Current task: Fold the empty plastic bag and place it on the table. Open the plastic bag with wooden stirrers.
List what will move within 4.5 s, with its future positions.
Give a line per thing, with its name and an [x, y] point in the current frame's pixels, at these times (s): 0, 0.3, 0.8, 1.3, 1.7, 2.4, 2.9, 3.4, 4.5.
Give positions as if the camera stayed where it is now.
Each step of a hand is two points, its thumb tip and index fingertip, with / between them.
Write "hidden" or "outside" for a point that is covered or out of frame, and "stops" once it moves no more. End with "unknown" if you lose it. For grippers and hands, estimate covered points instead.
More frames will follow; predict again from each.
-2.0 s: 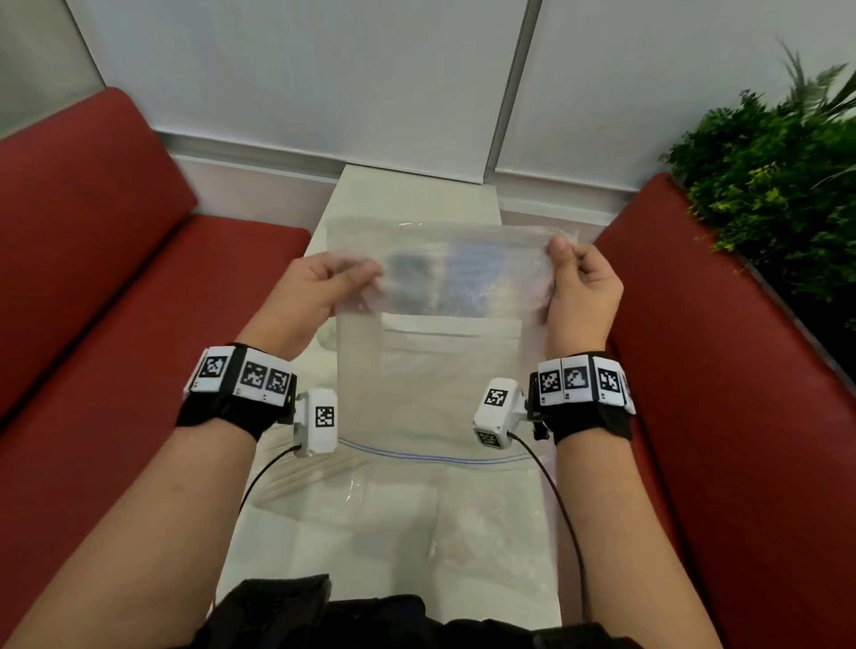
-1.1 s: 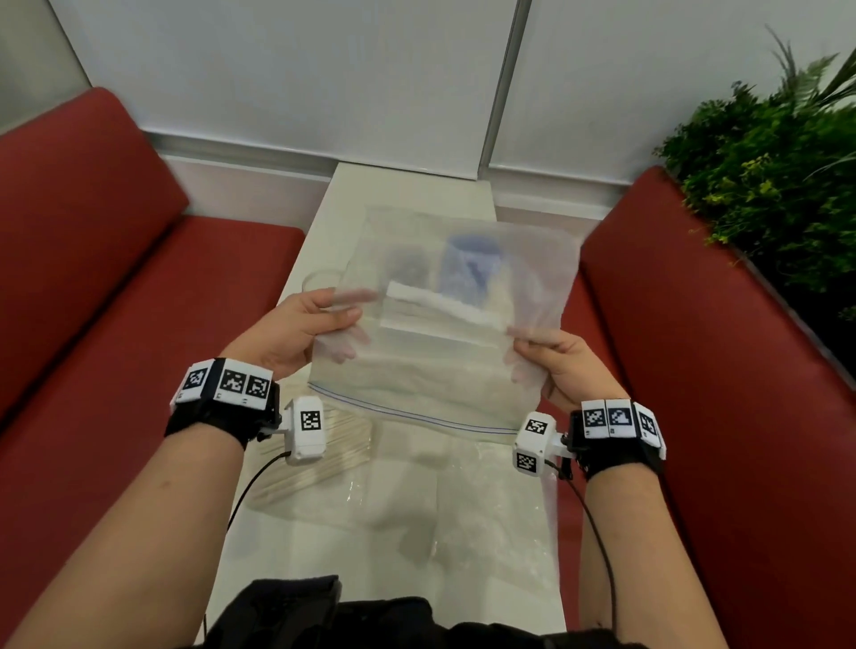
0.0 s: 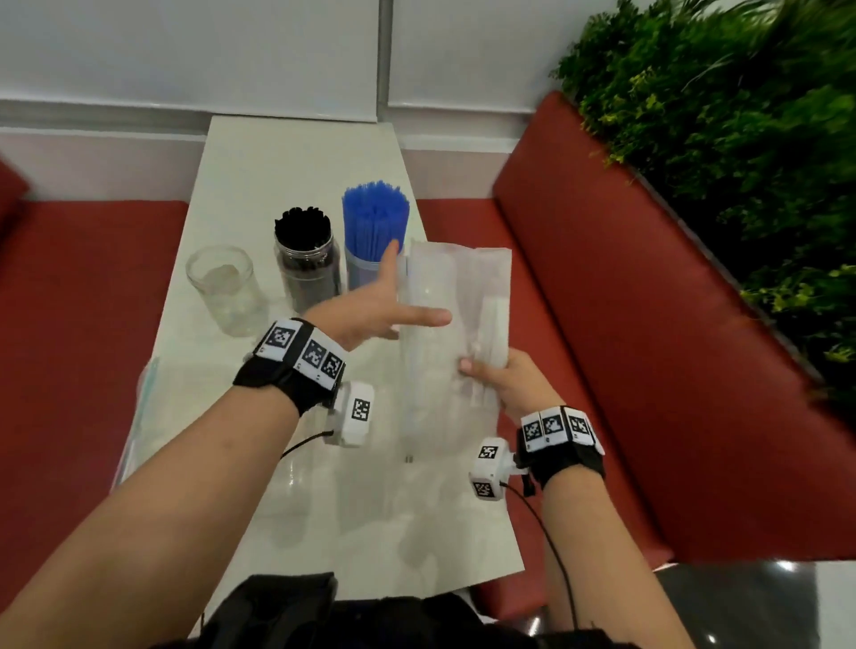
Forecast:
empty clear zip bag: [452, 345] [445, 421] [446, 433] [467, 395] stops
zip bag of wooden stirrers: [181, 422] [181, 422] [181, 422] [181, 422] [183, 444] [188, 428] [200, 396] [226, 390] [230, 386]
left hand: [453, 312]/[413, 239] [423, 409]/[404, 357] [403, 422]/[406, 418] [110, 444]/[127, 432] [93, 510]/[85, 514] [110, 379]/[113, 372] [147, 305]/[156, 300] [188, 290]/[193, 301] [204, 318]/[203, 313]
right hand: [456, 363]/[457, 358] [464, 417]/[474, 421] [446, 420]/[430, 422] [225, 413]/[205, 415] [163, 419]/[134, 423] [186, 370]/[181, 367] [172, 323]/[178, 323] [201, 303]/[202, 311] [258, 310]/[246, 313]

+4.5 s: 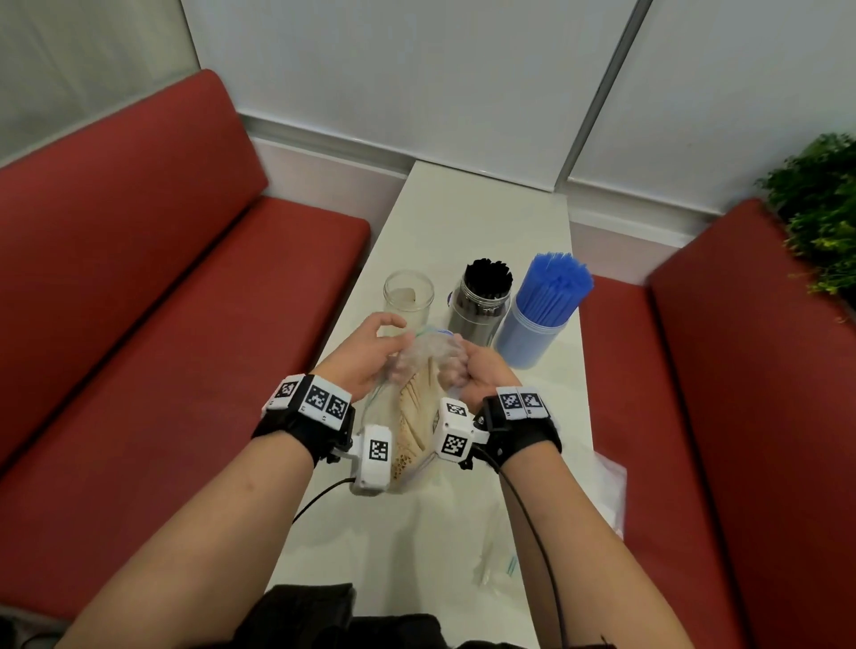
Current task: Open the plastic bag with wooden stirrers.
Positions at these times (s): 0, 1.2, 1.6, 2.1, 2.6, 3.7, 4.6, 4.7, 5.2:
zip bag of wooden stirrers: [415, 401] [413, 416] [417, 411] [425, 389] [416, 387] [423, 388] [415, 391] [413, 387] [401, 384]
left hand: [410, 336]/[410, 331] [435, 346]/[435, 362] [426, 351]/[406, 366] [375, 343]/[384, 346] [374, 359]/[385, 361] [393, 368]/[399, 357] [377, 405]/[400, 380] [395, 399]/[400, 380] [384, 411]/[368, 366]
right hand: [448, 343]/[448, 345] [453, 356]/[441, 356] [433, 327]/[434, 333] [463, 385]/[460, 389] [454, 370]/[439, 378] [457, 393]/[445, 382] [439, 391]/[423, 392] [438, 391]/[425, 393] [425, 426]/[405, 389]

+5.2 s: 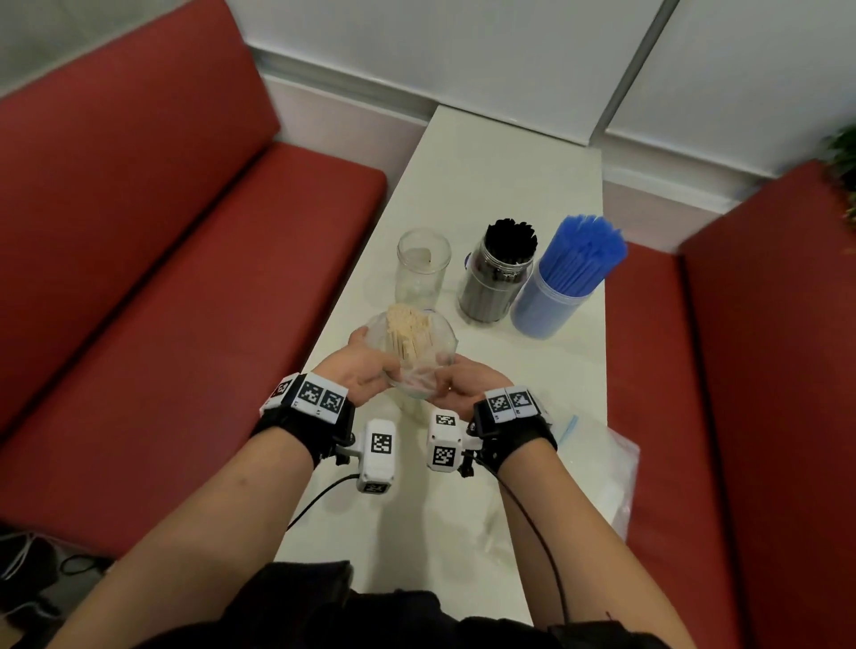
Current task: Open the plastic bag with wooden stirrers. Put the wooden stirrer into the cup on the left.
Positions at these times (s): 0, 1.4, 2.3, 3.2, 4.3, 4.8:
zip bag of wooden stirrers: [412, 351] [422, 386] [422, 376] [407, 364] stops
bunch of wooden stirrers: hidden hidden hidden hidden [444, 325] [460, 238]
left hand: [393, 379]/[378, 331] [398, 353]/[409, 359] [392, 336]/[395, 354] [383, 341]/[393, 332] [387, 325]/[401, 335] [384, 321]/[398, 336]
right hand: [435, 397]/[415, 358] [474, 366]/[446, 375] [490, 356]/[490, 353] [419, 378]/[418, 343] [428, 322]/[437, 317] [435, 206]/[440, 234]

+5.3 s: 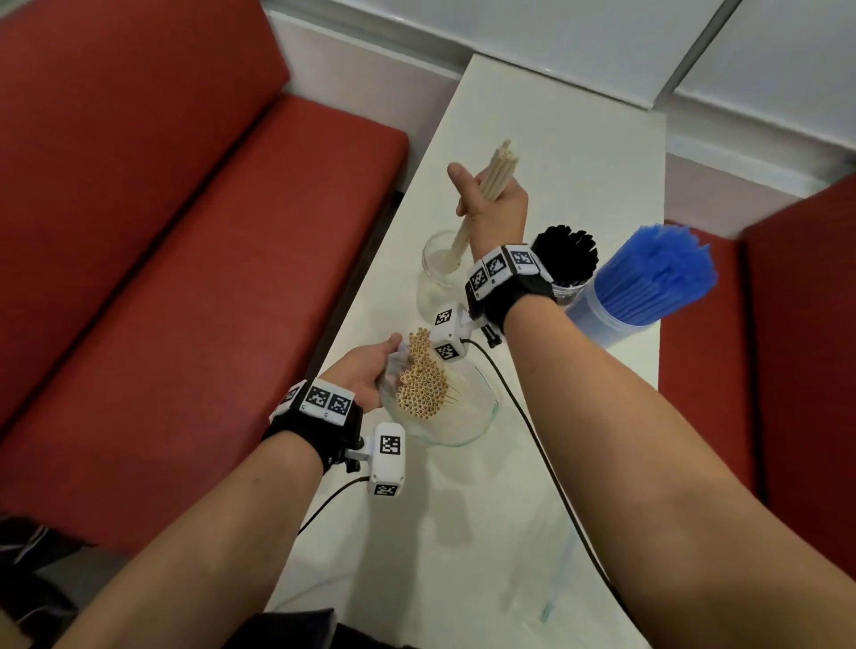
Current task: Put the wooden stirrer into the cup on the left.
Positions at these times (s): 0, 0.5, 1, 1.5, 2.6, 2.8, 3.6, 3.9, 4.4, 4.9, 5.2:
bunch of wooden stirrers: [483, 201] [448, 266] [446, 266] [446, 266] [446, 266] [446, 266] [446, 266] [446, 266] hidden hidden hidden
bunch of wooden stirrers: hidden hidden hidden hidden [468, 367] [460, 382] [503, 268] [509, 169] [458, 246] hidden hidden
left hand: [405, 337]/[426, 358] [411, 334]/[433, 350] [412, 342]/[432, 362] [403, 357]/[427, 379] [401, 358]/[417, 366] [405, 360]/[427, 376] [397, 342]/[406, 361] [398, 332]/[414, 351] [405, 324]/[427, 343] [397, 330]/[412, 347] [391, 340]/[407, 352]
right hand: [453, 166]/[472, 198] [436, 221]/[452, 228] [471, 315]/[463, 287] [449, 429]/[438, 388] [450, 363]/[460, 370] [446, 381]/[448, 383] [474, 233]/[479, 263] [474, 130]/[495, 171] [433, 224]/[451, 238] [446, 271]/[439, 240] [468, 315]/[446, 297]

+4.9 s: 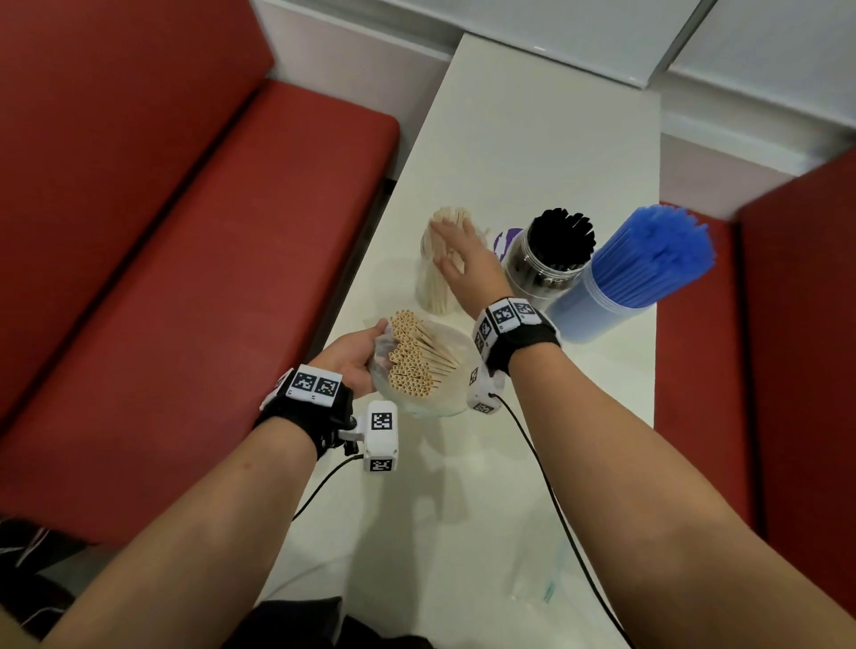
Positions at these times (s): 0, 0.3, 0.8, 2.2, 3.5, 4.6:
zip bag of wooden stirrers: [420, 363] [419, 367] [410, 383] [418, 386] [422, 373] [427, 379]
bunch of wooden stirrers: hidden hidden [441, 381] [495, 251] hidden hidden
left hand: [393, 320]/[409, 336] [388, 329]/[404, 342] [388, 347]/[398, 347] [388, 349]/[392, 360] [394, 331]/[412, 345] [401, 348]/[421, 351]
right hand: [441, 258]/[433, 227] [465, 302]/[442, 285] [431, 400]/[428, 368] [457, 208]/[475, 244] [409, 232]/[425, 197] [445, 391]/[450, 392]

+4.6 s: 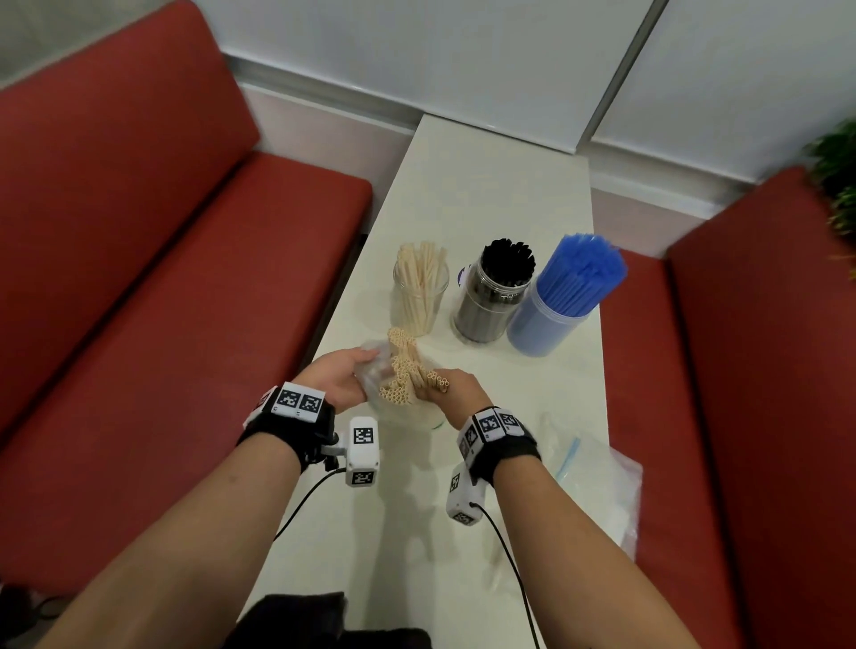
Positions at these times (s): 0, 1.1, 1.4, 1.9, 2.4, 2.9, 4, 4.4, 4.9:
zip bag of wooden stirrers: [403, 377] [403, 377] [407, 371] [404, 367] [408, 370] [406, 374] [406, 394] [406, 390] [403, 378]
bunch of wooden stirrers: [433, 380] [448, 325] [480, 216] [437, 244] hidden hidden hidden hidden hidden
bunch of wooden stirrers: hidden hidden hidden hidden hidden hidden [447, 365] [451, 334] [463, 175]
left hand: [380, 354]/[397, 351] [379, 360]/[394, 358] [376, 353]/[391, 350] [375, 348]/[390, 344] [380, 353]/[394, 342] [379, 360]/[391, 349] [380, 380]/[394, 368] [381, 381]/[397, 366] [380, 359]/[392, 349]
right hand: [419, 390]/[424, 393] [423, 307]/[428, 332] [453, 174]/[467, 210] [414, 220]/[427, 244] [402, 240]/[410, 227] [437, 256]/[422, 243] [437, 372]/[437, 373] [425, 323]/[432, 336] [441, 141]/[456, 172]

